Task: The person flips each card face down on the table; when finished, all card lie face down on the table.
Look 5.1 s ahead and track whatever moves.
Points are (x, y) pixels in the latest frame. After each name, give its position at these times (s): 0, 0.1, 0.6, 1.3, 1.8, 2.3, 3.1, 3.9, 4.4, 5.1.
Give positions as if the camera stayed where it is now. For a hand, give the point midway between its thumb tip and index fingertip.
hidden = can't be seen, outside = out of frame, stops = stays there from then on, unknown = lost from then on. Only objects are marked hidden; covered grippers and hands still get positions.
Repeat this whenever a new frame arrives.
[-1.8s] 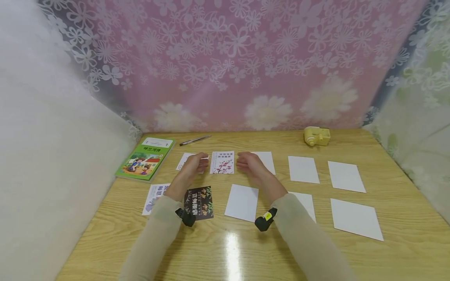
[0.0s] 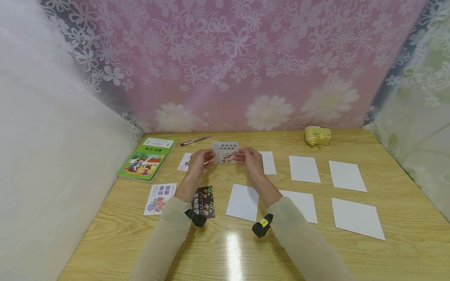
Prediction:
white card with pink blossom print: (226, 152) (226, 153) (227, 155) (227, 162) stops
white card with red and blue drawing: (191, 162) (191, 162) (191, 162) (191, 162) (191, 162) (191, 162) (191, 164) (192, 158) (194, 152) (193, 162)
left hand: (217, 149) (217, 149) (221, 154) (221, 160) (220, 160) (204, 156) (184, 153) (182, 150) (187, 155) (187, 162)
right hand: (245, 149) (245, 149) (242, 158) (240, 161) (239, 160) (221, 156) (213, 155) (213, 153) (210, 153) (210, 162)

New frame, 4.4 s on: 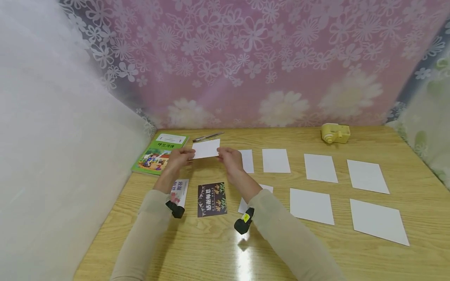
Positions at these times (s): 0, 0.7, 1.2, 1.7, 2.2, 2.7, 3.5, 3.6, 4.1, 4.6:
white card with red and blue drawing: (206, 149) (205, 159) stops
dark floral card with white back: (212, 199) (212, 199) (212, 199) (212, 199) (212, 199) (211, 200) (211, 196) (211, 195) (211, 185) (211, 181)
left hand: (199, 152) (199, 158) (200, 159) (197, 162) (197, 180) (203, 190) (202, 187) (202, 188) (203, 184) (202, 184)
right hand: (223, 150) (222, 160) (222, 158) (227, 159) (232, 171) (233, 181) (225, 185) (225, 185) (229, 179) (229, 176)

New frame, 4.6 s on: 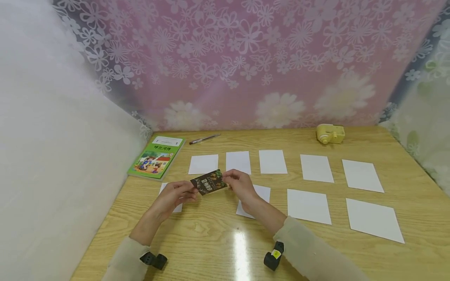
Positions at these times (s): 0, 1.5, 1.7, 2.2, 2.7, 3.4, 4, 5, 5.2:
dark floral card with white back: (209, 183) (207, 197) stops
white card with purple text and bouquet: (170, 197) (170, 197) (170, 197) (170, 197) (170, 197) (168, 197) (168, 195) (163, 191) (168, 194)
left hand: (200, 186) (201, 194) (203, 194) (197, 190) (171, 185) (156, 188) (161, 193) (161, 190) (164, 192)
right hand: (227, 178) (225, 185) (225, 186) (221, 181) (204, 181) (191, 189) (190, 190) (184, 190) (185, 191)

